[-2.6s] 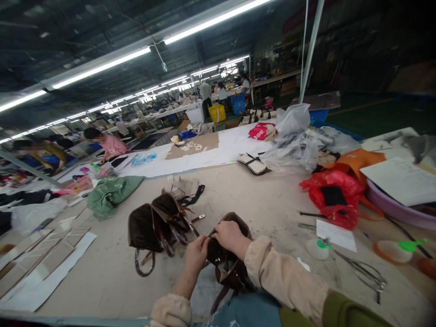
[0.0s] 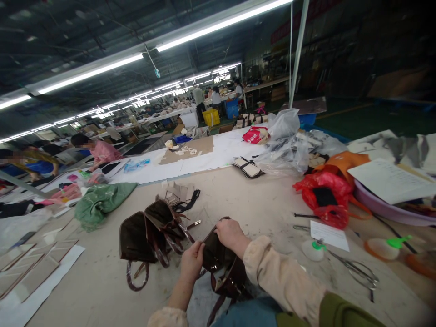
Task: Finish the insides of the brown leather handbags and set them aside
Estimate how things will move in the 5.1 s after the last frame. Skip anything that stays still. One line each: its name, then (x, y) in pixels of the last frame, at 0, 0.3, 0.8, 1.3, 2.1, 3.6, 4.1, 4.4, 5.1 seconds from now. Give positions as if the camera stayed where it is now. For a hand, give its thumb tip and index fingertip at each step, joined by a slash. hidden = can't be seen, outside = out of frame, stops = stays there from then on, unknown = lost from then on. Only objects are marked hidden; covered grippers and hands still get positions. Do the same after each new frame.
left hand: (203, 245)/(205, 245) (203, 244)/(206, 241) (208, 237)/(207, 241) (208, 237)/(207, 244) (214, 230)/(217, 229) (219, 227)/(221, 223) (218, 225)/(219, 227) (218, 226)/(219, 228) (213, 230)/(213, 234)
right hand: (216, 230)/(219, 230) (217, 230)/(217, 225) (216, 230)/(217, 227) (218, 228)/(217, 226) (222, 227)/(219, 224) (226, 222)/(226, 220) stops

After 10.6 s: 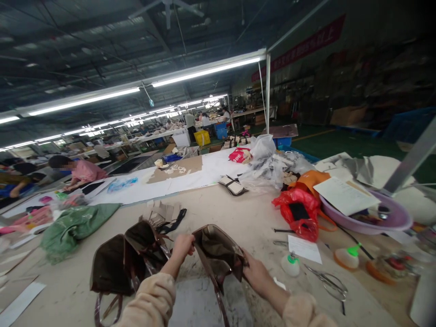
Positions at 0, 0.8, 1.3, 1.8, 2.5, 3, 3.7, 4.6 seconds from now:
brown leather handbag: (218, 256) (225, 289) (222, 289) (219, 289) (219, 287) stops
left hand: (196, 239)/(195, 247) (221, 288)/(219, 275) (222, 271)/(219, 273) (217, 260)/(217, 264) (217, 256)/(217, 260) stops
right hand: (247, 269)/(239, 248) (245, 269)/(234, 255) (242, 269)/(234, 252) (230, 262)/(229, 259) (229, 259)/(231, 262) (226, 264)/(226, 258) (225, 256)/(230, 264) (225, 255)/(228, 260)

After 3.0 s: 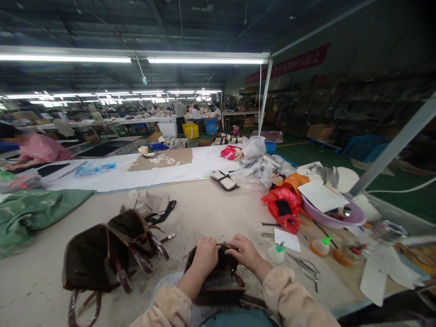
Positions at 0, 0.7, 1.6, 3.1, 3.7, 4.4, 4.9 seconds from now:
right hand: (227, 253)/(226, 247) (226, 245)/(229, 252) (226, 244)/(228, 249) (225, 241)/(226, 244) (228, 249)/(231, 254) (222, 247)/(222, 247) (221, 245)/(223, 251)

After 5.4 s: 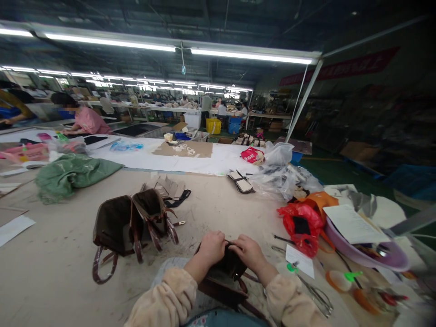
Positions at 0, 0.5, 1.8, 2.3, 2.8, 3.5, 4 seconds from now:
left hand: (225, 243)/(222, 244) (218, 245)/(216, 246) (217, 237)/(215, 240) (218, 243)/(215, 246) (214, 247)/(212, 246) (221, 245)/(219, 246) (222, 242)/(220, 243)
right hand: (232, 248)/(231, 248) (233, 243)/(235, 249) (233, 243)/(235, 249) (225, 240)/(228, 244) (228, 245)/(230, 248) (235, 251)/(238, 256) (234, 251)/(238, 258)

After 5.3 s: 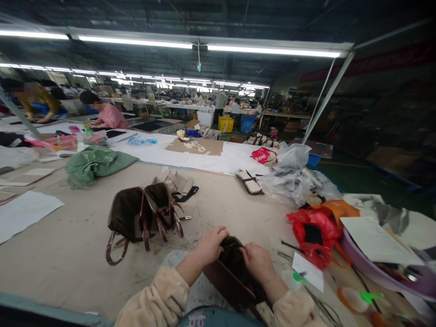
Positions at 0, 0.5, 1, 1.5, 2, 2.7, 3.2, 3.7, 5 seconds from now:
brown leather handbag: (234, 275) (236, 272) (236, 272) (236, 272) (237, 271) (233, 273) (234, 265) (216, 272) (222, 272)
left hand: (219, 247)/(228, 238) (230, 241)/(227, 243) (228, 242)/(226, 244) (231, 237)/(227, 238) (231, 235)/(228, 236) (226, 244)/(226, 231) unknown
right hand: (243, 248)/(246, 255) (241, 252)/(243, 251) (236, 244)/(237, 247) (237, 239)/(239, 244) (241, 244)/(242, 249) (232, 240)/(234, 243) (235, 233)/(237, 237) (227, 239)/(228, 243) (230, 238)/(233, 242)

